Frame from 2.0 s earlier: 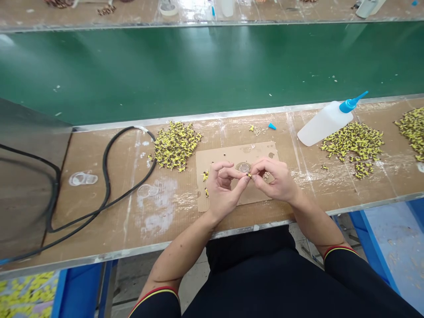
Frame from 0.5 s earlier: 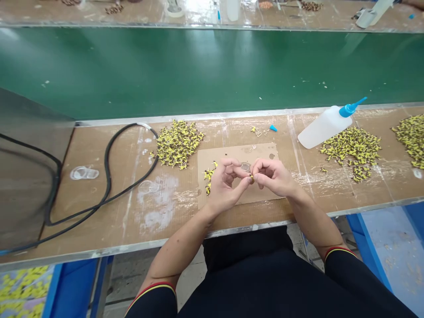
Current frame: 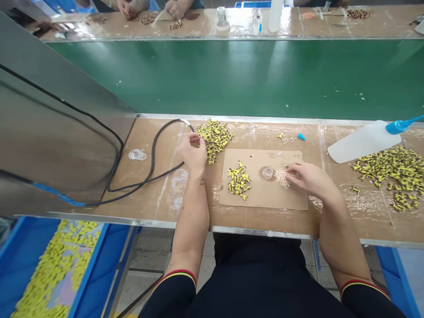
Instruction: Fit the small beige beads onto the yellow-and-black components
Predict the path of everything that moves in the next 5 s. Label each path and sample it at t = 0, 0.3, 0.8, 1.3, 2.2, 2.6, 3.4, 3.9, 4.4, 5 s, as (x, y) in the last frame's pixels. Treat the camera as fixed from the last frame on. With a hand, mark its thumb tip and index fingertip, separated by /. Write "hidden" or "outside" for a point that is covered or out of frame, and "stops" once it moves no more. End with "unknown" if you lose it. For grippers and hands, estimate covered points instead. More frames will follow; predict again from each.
yellow-and-black component: hidden hidden hidden hidden (274, 177) (273, 178) (274, 178) (262, 166) (260, 163) (252, 155)
left hand: (200, 139)/(199, 136) (201, 144)/(202, 138) (242, 171)/(245, 167) (244, 172)/(247, 177) (269, 177)/(275, 179) (275, 182)/(276, 179) (272, 179)/(275, 181) (260, 167)/(260, 158) (262, 167)/(257, 158) (255, 158)/(255, 151)
right hand: (288, 175)/(288, 176) (290, 176)/(289, 181) (288, 174)/(286, 176) (289, 174)/(287, 179) (280, 181)/(278, 183) (276, 180)/(278, 178) (276, 178)/(273, 181) (281, 172)/(279, 177) (277, 172)/(276, 177) (276, 170)/(275, 174)

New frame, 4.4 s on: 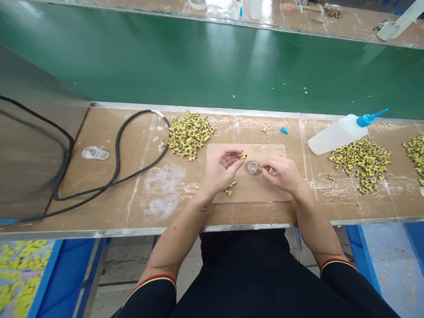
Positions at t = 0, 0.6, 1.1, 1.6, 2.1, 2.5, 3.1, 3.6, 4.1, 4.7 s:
yellow-and-black component: (244, 157) (235, 149) (234, 152) (235, 156) (235, 155) (256, 167) (261, 171) (261, 172) (259, 174) (249, 163)
left hand: (246, 161)/(241, 153) (239, 152)/(239, 145) (240, 154)/(236, 149) (245, 162)/(236, 155) (244, 158)/(238, 150) (258, 172)/(260, 166) (262, 174)/(263, 171) (261, 174)/(264, 174) (256, 176)/(263, 177) (247, 165)/(248, 162)
right hand: (262, 166)/(260, 171) (261, 164)/(259, 168) (261, 164)/(260, 168) (261, 164)/(259, 167) (265, 163)/(264, 168) (271, 170)/(271, 174) (265, 173)/(266, 177) (263, 173)/(264, 177) (260, 175)/(262, 180) (270, 171)/(268, 165)

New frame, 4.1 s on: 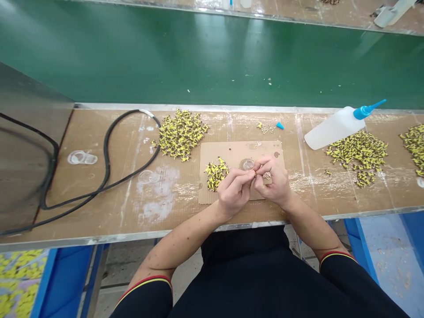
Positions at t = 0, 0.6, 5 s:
yellow-and-black component: (255, 173) (245, 163) hidden
left hand: (252, 176)/(259, 176) (242, 165)/(243, 161) (215, 157)/(220, 152)
right hand: (256, 175)/(258, 179) (266, 170)/(263, 164) unknown

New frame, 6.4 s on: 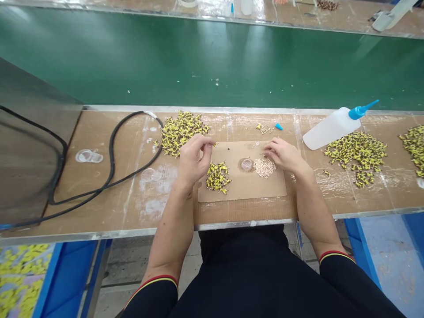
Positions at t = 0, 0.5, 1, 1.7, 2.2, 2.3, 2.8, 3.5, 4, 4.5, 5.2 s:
yellow-and-black component: (215, 144) (218, 147) (217, 145) (252, 171) (250, 172) (249, 171) (250, 172) (228, 150) (228, 150) (229, 151) (247, 164)
left hand: (210, 145)/(216, 148) (212, 147)/(218, 150) (214, 148)/(219, 151) (252, 175)/(251, 175) (248, 173)/(250, 174) (248, 173)/(251, 174) (247, 172)/(249, 174) (225, 151)/(227, 147) (226, 152)/(229, 152) (226, 152)/(230, 154) (243, 164)/(247, 164)
right hand: (267, 151)/(264, 153) (272, 161)/(267, 163) (274, 157)/(270, 161) (254, 174)/(260, 169) (249, 175)/(253, 165) (249, 174)/(251, 165) (250, 172)/(248, 176) (257, 161)/(257, 165) (255, 161)/(255, 165) (255, 161)/(255, 165) (260, 164)/(260, 166)

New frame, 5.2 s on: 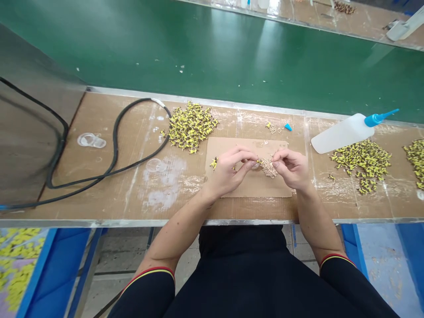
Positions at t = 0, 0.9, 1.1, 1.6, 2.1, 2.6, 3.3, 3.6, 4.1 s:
yellow-and-black component: (258, 162) (262, 165) (261, 165) (261, 166) (259, 170) (260, 166) hidden hidden hidden
left hand: (254, 161)/(258, 162) (260, 169)/(259, 163) (259, 168)/(260, 163) (257, 171)/(254, 171) (257, 174)/(252, 180) (259, 170)/(243, 165) (184, 128)/(185, 124) (199, 131)/(204, 129) (225, 164)/(231, 165)
right hand: (271, 162)/(271, 165) (264, 165)/(264, 169) (263, 165)/(263, 169) (261, 169)/(263, 170) (259, 172)/(262, 175) (263, 167)/(261, 169) (276, 167)/(274, 166) (276, 166)/(274, 170) (277, 167)/(276, 171)

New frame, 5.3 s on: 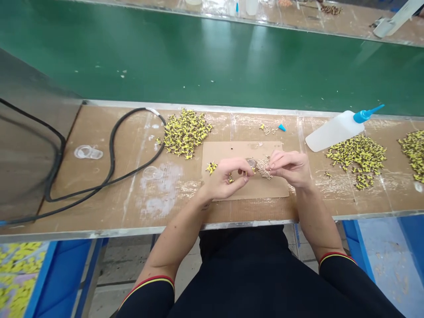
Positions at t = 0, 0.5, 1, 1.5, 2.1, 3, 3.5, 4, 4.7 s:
yellow-and-black component: (252, 173) (257, 176) (254, 166) (246, 158) (238, 149) (249, 160) (253, 164) stops
left hand: (251, 176)/(252, 179) (257, 176)/(256, 180) (253, 167)/(253, 171) (234, 150)/(237, 147) (235, 152)/(237, 150) (246, 161)/(246, 160) (253, 167)/(249, 160) (256, 169)/(256, 166) (254, 169)/(257, 168)
right hand: (268, 174)/(270, 173) (254, 182)/(256, 180) (257, 168)/(255, 171) (259, 160)/(257, 164) (260, 161)/(258, 163) (266, 162)/(265, 165) (266, 165)/(267, 169) (260, 167)/(259, 170) (259, 167)/(258, 170)

